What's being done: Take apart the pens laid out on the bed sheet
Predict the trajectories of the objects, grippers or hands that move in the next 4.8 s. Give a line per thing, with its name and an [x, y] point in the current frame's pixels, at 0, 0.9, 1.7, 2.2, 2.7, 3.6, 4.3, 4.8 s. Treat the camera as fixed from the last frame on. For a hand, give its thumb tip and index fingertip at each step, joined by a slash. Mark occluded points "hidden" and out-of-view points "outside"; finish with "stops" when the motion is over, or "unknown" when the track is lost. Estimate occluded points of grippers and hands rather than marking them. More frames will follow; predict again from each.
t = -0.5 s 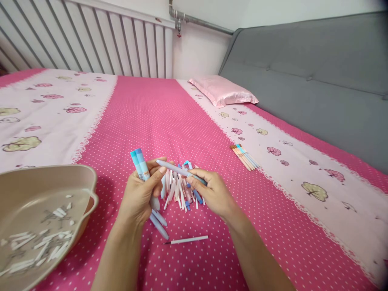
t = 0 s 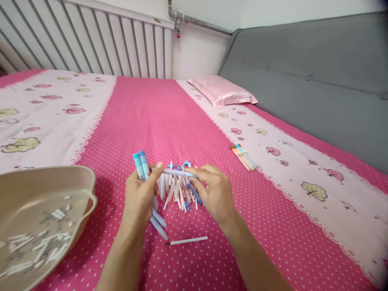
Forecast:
lavender pen with turquoise top: [181, 173] [192, 176] [195, 172] hidden hidden hidden hidden hidden
pale blue pen with blue top: [147, 171] [138, 172] [155, 173] [176, 182] [186, 187] [176, 176] [181, 172] [181, 174]
pale blue pen with turquoise top: [141, 173] [130, 173] [149, 174] [171, 180] [174, 176] [151, 172] [146, 172] [145, 171]
left hand: [164, 164]/[156, 171] [157, 166]/[148, 180] [169, 169]/[163, 175] [188, 191]/[182, 180] [183, 176]/[184, 190] [171, 165]/[173, 167] [168, 166]/[169, 159] [162, 163]/[158, 175]
right hand: [191, 176]/[184, 170] [200, 178]/[192, 174] [201, 176]/[195, 172] [181, 180]/[181, 166] [196, 171]/[197, 168] [182, 181]/[180, 197] [188, 179]/[183, 183] [192, 177]/[184, 172]

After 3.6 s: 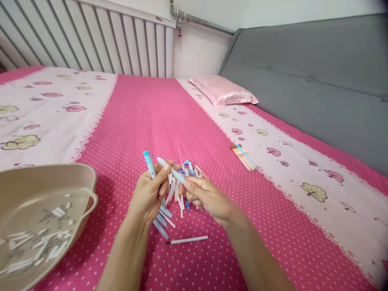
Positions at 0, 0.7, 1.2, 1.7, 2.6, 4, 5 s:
pale blue pen with blue top: [177, 175] [182, 171] [182, 174] [202, 171] [205, 182] hidden hidden
pale blue pen with turquoise top: [152, 171] [147, 170] [147, 170] [123, 170] [154, 170] [177, 177] [183, 173]
left hand: [173, 164]/[174, 166] [170, 165]/[170, 157] [163, 162]/[159, 174] [143, 160]/[136, 173] [172, 169]/[163, 175] [168, 165]/[173, 157] [162, 162]/[165, 162]
right hand: [183, 181]/[181, 196] [189, 179]/[184, 182] [193, 176]/[185, 171] [211, 172]/[201, 168] [203, 184]/[195, 183] [187, 179]/[176, 189] [189, 177]/[185, 173]

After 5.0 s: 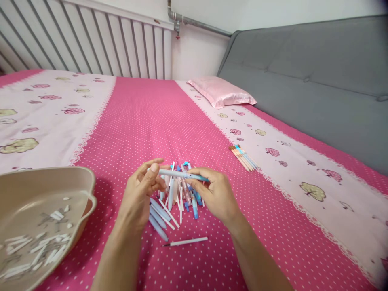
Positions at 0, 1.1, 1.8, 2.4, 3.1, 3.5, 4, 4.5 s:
pale blue pen with turquoise top: [182, 175] [201, 173] [193, 178] hidden hidden hidden hidden hidden
lavender pen with turquoise top: hidden hidden hidden hidden hidden [165, 160] [170, 171] [166, 168]
peach pen with brown top: hidden hidden hidden hidden hidden [162, 161] [166, 176] [164, 177]
bunch of peach pens: [241, 158] [241, 158] [241, 158] [241, 157] [234, 153] [187, 172] [188, 181] [210, 172]
pale blue pen barrel: hidden [146, 175] [166, 187] [179, 194] [182, 211] stops
left hand: [161, 164]/[164, 164] [148, 163]/[143, 177] unknown
right hand: [188, 179]/[183, 175] [203, 174]/[196, 170] [192, 179]/[190, 175] [238, 165]/[258, 159] [232, 156]/[229, 157] [184, 180]/[176, 183] [176, 193]/[177, 198] unknown

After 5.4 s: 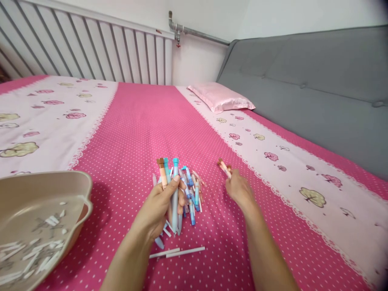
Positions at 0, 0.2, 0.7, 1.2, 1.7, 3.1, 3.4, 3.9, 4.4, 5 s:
pale blue pen with turquoise top: [176, 192] [175, 204] [176, 195] [177, 175] [175, 179] [176, 181] [174, 184] [173, 182] [186, 189] [194, 191]
lavender pen with turquoise top: [168, 176] [175, 178] [174, 181] [151, 175] [152, 174] [144, 175] [141, 174] [146, 174] [108, 174] [153, 175]
peach pen with brown top: [164, 181] [169, 185] [168, 189] [144, 176] [146, 177] [138, 177] [136, 178] [139, 176] [102, 179] [146, 177]
bunch of peach pens: [226, 170] [223, 176] [221, 179] stops
left hand: [184, 176]/[185, 188] [186, 180]/[192, 195] [184, 180]/[192, 194] [172, 171]/[174, 165] [178, 175]/[173, 178] [172, 172]/[166, 172] [167, 170]/[157, 183] [173, 174]/[166, 165] [137, 165]/[127, 176] [167, 182]/[165, 177]
right hand: [225, 178]/[226, 175] [220, 181]/[226, 173] [199, 186]/[192, 187] [181, 194]/[177, 201] [181, 184]/[173, 195] [179, 187]/[179, 185] [178, 188]/[179, 187] [180, 185]/[170, 197] [181, 191]/[177, 184] [190, 193]/[189, 190]

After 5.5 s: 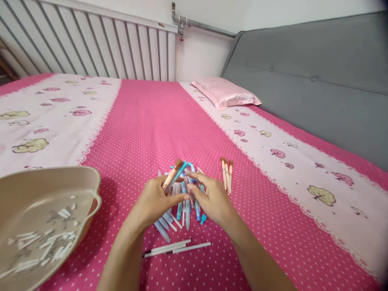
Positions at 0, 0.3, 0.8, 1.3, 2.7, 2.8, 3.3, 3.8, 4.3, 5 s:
lavender pen with turquoise top: [176, 175] [187, 185] [181, 167] [179, 186] [177, 182] [176, 181] [170, 184] [176, 179] [177, 182] [203, 185]
peach pen with brown top: [170, 178] [180, 185] [146, 164] [153, 166] [148, 167] [145, 168] [136, 170] [146, 165] [141, 169] [100, 169]
left hand: [188, 196]/[182, 183] [194, 196]/[189, 201] [159, 165]/[164, 164] [170, 166]/[176, 163] [173, 167]/[176, 170] [172, 166]/[171, 174] [167, 164]/[148, 181] [167, 166]/[169, 154] [168, 165]/[157, 175] [141, 162]/[128, 172]
right hand: [191, 184]/[186, 171] [188, 181]/[189, 172] [205, 169]/[208, 170] [182, 187]/[175, 198] [181, 187]/[183, 203] [180, 189]/[182, 200] [173, 196]/[172, 188] [186, 180]/[178, 195] [183, 189]/[179, 185] [198, 186]/[195, 181]

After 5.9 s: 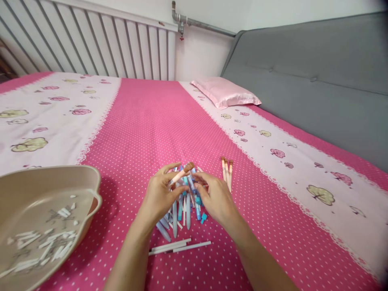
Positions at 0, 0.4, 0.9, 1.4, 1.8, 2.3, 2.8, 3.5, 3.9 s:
peach pen with brown top: [177, 177] [187, 184] [180, 179] [180, 180] [180, 179] [176, 180] [180, 176] [199, 182] [194, 188]
left hand: [188, 185]/[190, 172] [186, 194]/[193, 184] [176, 179]/[172, 171] [172, 168]/[176, 159] [171, 166]/[170, 166] [163, 162]/[157, 170] [170, 165]/[169, 164] [134, 158]/[127, 170] [151, 164]/[141, 163]
right hand: [198, 184]/[190, 174] [190, 191]/[186, 167] [198, 180]/[198, 179] [187, 184]/[187, 202] [187, 184]/[187, 202] [183, 187]/[178, 182] [186, 182]/[180, 182] [200, 184]/[192, 183] [197, 190]/[189, 178]

